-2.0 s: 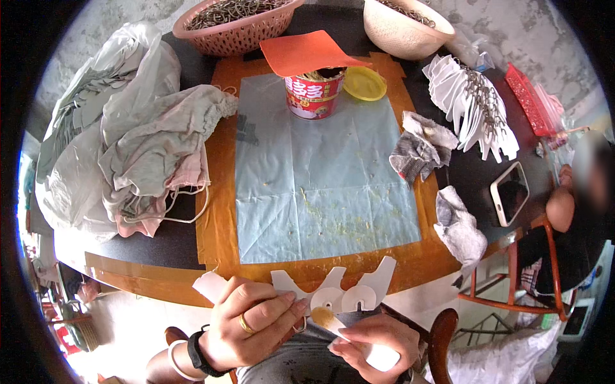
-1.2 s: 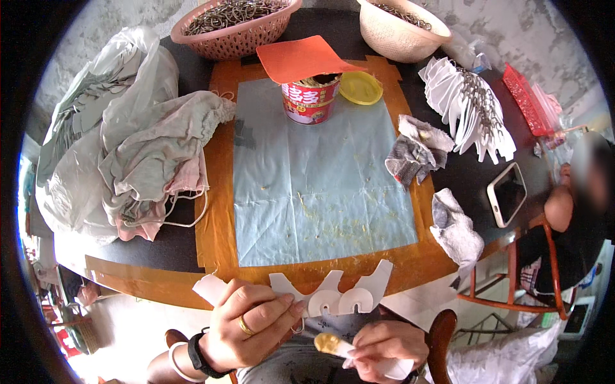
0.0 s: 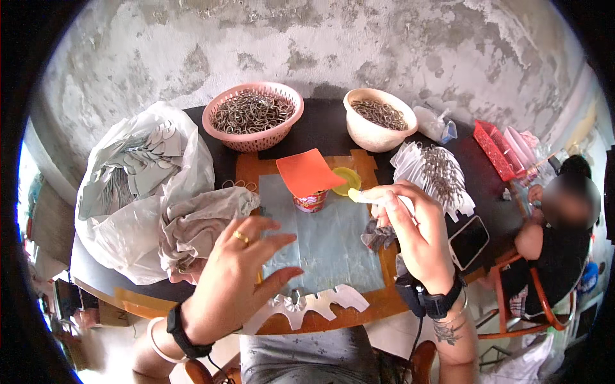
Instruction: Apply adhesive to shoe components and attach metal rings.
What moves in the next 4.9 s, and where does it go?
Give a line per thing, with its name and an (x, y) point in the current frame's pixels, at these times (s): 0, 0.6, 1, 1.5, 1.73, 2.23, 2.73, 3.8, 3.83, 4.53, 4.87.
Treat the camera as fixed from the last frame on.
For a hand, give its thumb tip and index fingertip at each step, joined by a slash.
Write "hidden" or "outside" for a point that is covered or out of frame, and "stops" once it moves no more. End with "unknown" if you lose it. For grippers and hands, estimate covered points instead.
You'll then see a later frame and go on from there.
white notched shoe component: (306, 304) (306, 304) (306, 304) (306, 304) (306, 304) (306, 304) (306, 304) (306, 304) (306, 304) (311, 322) (311, 345)
white glue spatula: (380, 199) (357, 179) (331, 173) (360, 165) (359, 164) (328, 183) (343, 176) (409, 323) (404, 324) (394, 331) (378, 361)
orange square cover sheet: (308, 173) (306, 161) (311, 161) (315, 164) (310, 166) (306, 166) (308, 165) (309, 176) stops
left hand: (294, 275)/(291, 241) (311, 181)/(309, 172) (301, 167)/(298, 173) (303, 165)/(300, 179) (298, 166)/(296, 178) (296, 166)/(298, 174) (299, 163)/(300, 173) (295, 323)/(282, 287) (296, 321)/(277, 282) (292, 332)/(290, 322) (292, 355)/(300, 342)
right hand: (383, 198)/(371, 198) (360, 170)/(345, 178) (330, 167)/(335, 172) (375, 153)/(372, 155) (374, 158)/(368, 159) (322, 183)/(326, 185) (350, 170)/(358, 176) (437, 309)/(440, 291) (425, 312)/(428, 295) (409, 337)/(412, 326) (383, 374)/(393, 359)

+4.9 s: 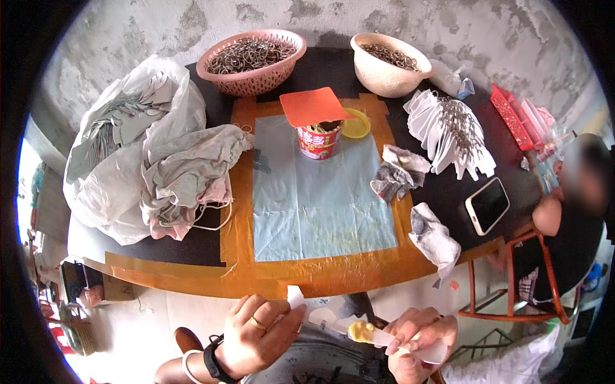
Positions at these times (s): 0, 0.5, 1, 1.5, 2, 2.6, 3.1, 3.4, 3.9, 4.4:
white notched shoe component: (312, 314) (315, 316) (312, 320) (305, 325) (305, 324) (314, 291) (314, 290) (317, 290) (314, 312) (319, 262)
white glue spatula: (394, 342) (351, 341) (390, 355) (367, 371) (371, 376) (395, 347) (347, 327) (352, 327) (475, 336) (455, 162)
left hand: (290, 325)/(300, 310) (297, 329)/(304, 313) (293, 329)/(299, 316) (285, 336)/(290, 323) (281, 332)/(289, 321) (285, 314)/(301, 279) (287, 320)/(310, 290) (288, 319)/(312, 290) (279, 329)/(282, 298) (297, 278)/(291, 238)
right hand: (399, 360)/(412, 341) (348, 348)/(366, 340) (410, 361)/(416, 345) (362, 375)/(387, 368) (364, 379)/(386, 369) (399, 355)/(406, 339) (338, 333)/(353, 332) (349, 336)/(363, 334) (499, 334)/(485, 320) (471, 184)/(459, 171)

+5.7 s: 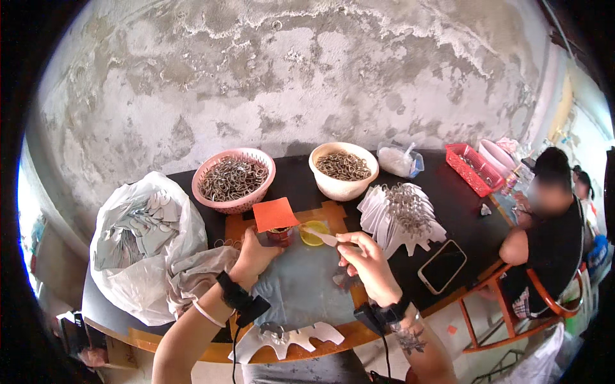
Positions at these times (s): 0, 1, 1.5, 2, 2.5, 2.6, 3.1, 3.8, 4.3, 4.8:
metal ring: hidden hidden hidden (221, 185) (254, 321) (246, 303) (252, 291) (255, 280) stops
metal ring: hidden hidden hidden hidden hidden hidden hidden (304, 377) (258, 296) (252, 282)
left hand: (283, 248)/(267, 229) (225, 186)/(225, 188) (228, 187)/(230, 182) (217, 177)/(224, 175) (254, 320)/(254, 310) (250, 305)/(249, 296) (244, 282)/(249, 277) outside/(297, 361) (256, 305)/(256, 298) (250, 285)/(249, 271)
right hand: (342, 249)/(339, 243) outside outside (476, 347)/(467, 344) (401, 273)/(385, 278) (368, 299)/(354, 303) (320, 320)/(312, 321) (316, 380)/(315, 372) (323, 337)/(314, 325) (362, 317)/(355, 317)

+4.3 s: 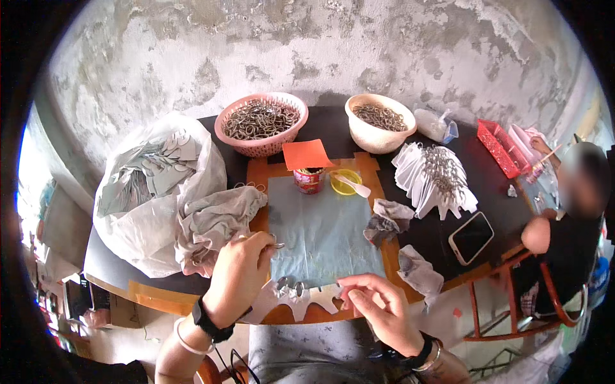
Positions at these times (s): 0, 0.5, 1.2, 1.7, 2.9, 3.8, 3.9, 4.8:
metal ring: (278, 246) (269, 231) (269, 224) (270, 218) stops
left hand: (272, 257)/(273, 249) (266, 236)/(266, 220) (419, 124)/(402, 121) (368, 133)/(364, 137) (360, 121)/(361, 121) (355, 249)/(356, 243) (355, 250)/(357, 243) (286, 324)/(283, 308)
right hand: (350, 298)/(340, 284) (398, 277)/(388, 276) (422, 275)/(408, 271) (471, 335)/(465, 333) (485, 309)/(477, 313) (450, 311)/(449, 310) (444, 312)/(441, 311) (357, 253)/(358, 239)

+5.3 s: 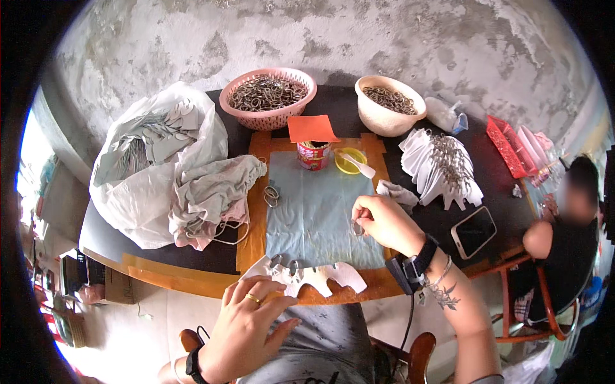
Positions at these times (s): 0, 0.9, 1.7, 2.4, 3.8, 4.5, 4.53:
white notched shoe component: (304, 276) (304, 276) (306, 276) (291, 293) (282, 299) stops
metal ring: (357, 226) (348, 286) (349, 279) (362, 297) (311, 303) stops
left hand: (293, 324)/(292, 303) (294, 302)/(294, 272) (289, 309)/(298, 294) (276, 319)/(285, 310) (300, 325)/(309, 315) (289, 320)/(303, 316) (289, 319)/(303, 317)
right hand: (362, 219)/(359, 219) (358, 289)/(349, 274) (356, 273)/(352, 267) (366, 293)/(363, 287) (317, 299)/(315, 291) (319, 303)/(312, 296) (319, 303)/(312, 296)

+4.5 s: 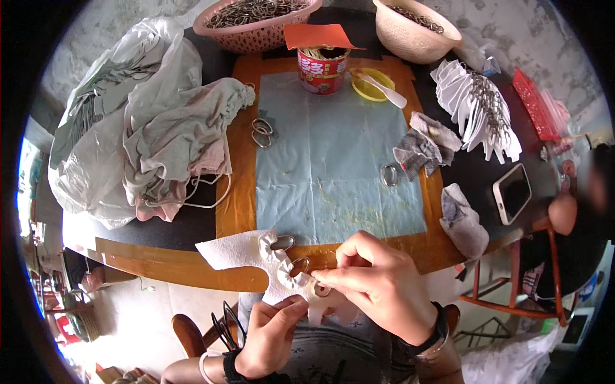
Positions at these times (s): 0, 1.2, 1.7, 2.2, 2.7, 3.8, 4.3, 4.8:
white notched shoe component: (283, 280) (274, 286) (278, 295) (274, 297) (258, 302) (231, 275) (241, 281) (270, 320)
metal ring: (322, 289) (312, 299) (320, 325) (314, 342) (303, 341) (288, 292) (289, 277) (296, 277)
left hand: (295, 306)/(313, 300) (296, 308)/(299, 295) (302, 329)/(304, 308) (300, 345)/(307, 305) (298, 347)/(292, 315) (274, 299)/(267, 269) (274, 294)/(259, 267) (276, 301)/(279, 274)
right hand: (335, 285)/(326, 277) (342, 328)/(352, 326) (329, 324)/(322, 311) (328, 347)/(314, 326) (325, 344)/(315, 326) (303, 333)/(293, 321) (308, 292)/(298, 278) (306, 296)/(311, 284)

